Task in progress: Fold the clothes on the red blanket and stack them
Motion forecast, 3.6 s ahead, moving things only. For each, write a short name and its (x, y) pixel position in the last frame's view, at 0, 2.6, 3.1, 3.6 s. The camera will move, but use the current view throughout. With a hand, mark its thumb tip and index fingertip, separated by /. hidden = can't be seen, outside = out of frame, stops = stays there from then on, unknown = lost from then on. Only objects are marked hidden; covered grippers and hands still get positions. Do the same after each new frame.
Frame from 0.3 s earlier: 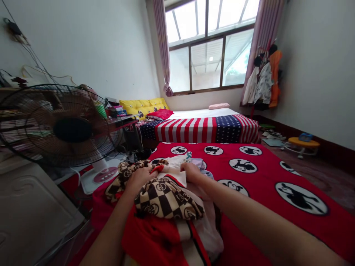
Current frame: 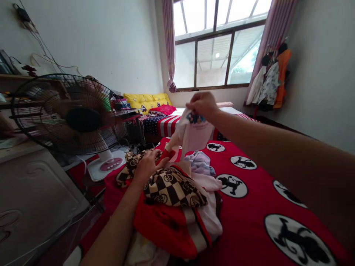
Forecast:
lavender striped polo shirt: (200, 163) (202, 150) (183, 153) (191, 158)
white garment with blue print: (191, 132) (172, 154) stops
red and brown checkered garment: (169, 199) (169, 199) (174, 188) (178, 180)
bundle of pale pink and dark clothes: (153, 250) (153, 250) (153, 250) (162, 226)
right hand: (190, 107)/(191, 108) (193, 119)/(194, 119) (188, 159)/(188, 148) (209, 168)/(200, 170)

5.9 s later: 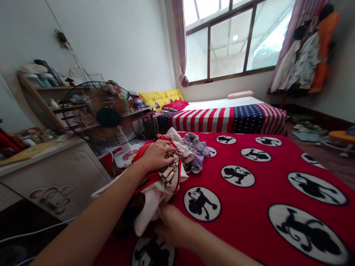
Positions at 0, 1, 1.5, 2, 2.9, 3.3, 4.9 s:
lavender striped polo shirt: (196, 150) (193, 152) (197, 139) (193, 152) (232, 179) (277, 209) outside
bundle of pale pink and dark clothes: (141, 207) (116, 197) stops
left hand: (176, 159)/(177, 151) (180, 175)/(180, 168) (180, 173)/(180, 168) (179, 173)/(180, 168) (179, 173)/(180, 168) (179, 174)/(181, 169) outside
right hand: (159, 229)/(148, 208) (196, 153)/(198, 154) (205, 109)/(205, 108) (220, 125)/(222, 123) unknown

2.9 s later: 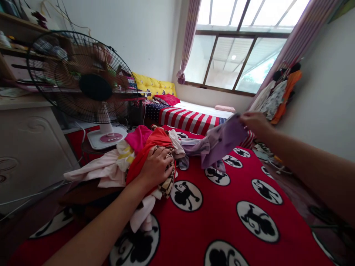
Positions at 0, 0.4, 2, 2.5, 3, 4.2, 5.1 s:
lavender striped polo shirt: (228, 177) (260, 202) (281, 256) (303, 229) (246, 241) (239, 238) (260, 202)
left hand: (173, 166)/(174, 161) (174, 166)/(175, 162) outside (203, 166)/(207, 155) (165, 217)/(184, 210) (236, 193)/(230, 187) (212, 154)/(200, 145)

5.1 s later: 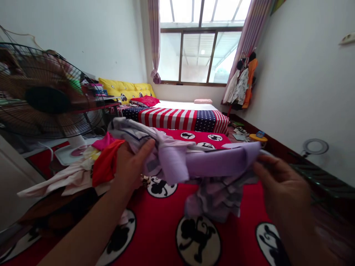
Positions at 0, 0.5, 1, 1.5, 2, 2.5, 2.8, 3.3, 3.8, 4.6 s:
lavender striped polo shirt: (200, 168) (219, 203) (203, 163) (204, 170) (206, 169) (196, 192) (198, 185) (203, 179) (202, 179) (199, 178)
left hand: (154, 139)/(149, 135) (130, 161)/(136, 166) (162, 119)/(157, 111) (174, 191)/(169, 189) (170, 163)/(170, 164) (152, 174)/(149, 171) (200, 186)/(200, 173) (201, 189)/(198, 175) (201, 189)/(198, 174) (189, 150)/(193, 142)
right hand: (254, 166)/(257, 157) (293, 190)/(292, 177) (238, 138)/(241, 130) (237, 228)/(241, 226) (254, 201)/(242, 193) (270, 221)/(269, 234) (241, 177)/(244, 170) (250, 155)/(249, 155) unknown

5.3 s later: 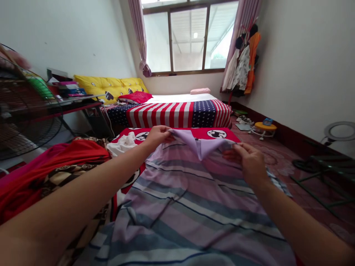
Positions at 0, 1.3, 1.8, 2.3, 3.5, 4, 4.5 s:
lavender striped polo shirt: (197, 199) (185, 254) (185, 254) (185, 254) (197, 220) outside (198, 225)
red and brown checkered garment: (61, 170) (43, 206) (56, 191) (26, 206) (12, 213) stops
left hand: (177, 131)/(175, 132) outside (5, 265)/(8, 221) outside unknown
right hand: (230, 143)/(229, 146) outside (26, 259)/(70, 197) outside outside outside (294, 252)/(291, 229)

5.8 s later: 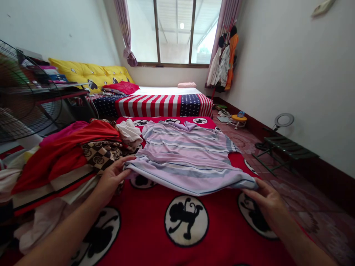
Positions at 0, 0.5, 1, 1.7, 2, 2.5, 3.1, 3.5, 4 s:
lavender striped polo shirt: (187, 155) (188, 166) (191, 166) (185, 160) (182, 159) (180, 157) (179, 159) (181, 159) (183, 160)
left hand: (135, 169)/(136, 157) (120, 187)/(127, 190) (173, 204)/(181, 188) (143, 173)/(148, 172) (120, 165)/(124, 160) (131, 170)/(128, 153) (129, 178)/(118, 193) (124, 175)/(124, 182) (123, 168)/(121, 179)
right hand: (242, 188)/(241, 181) (254, 196)/(257, 206) (243, 179)/(243, 179) (152, 160)/(151, 158) (135, 161)/(137, 157) (149, 151)/(149, 151) (148, 150)/(148, 150) (145, 153)/(146, 150) (149, 149)/(149, 150)

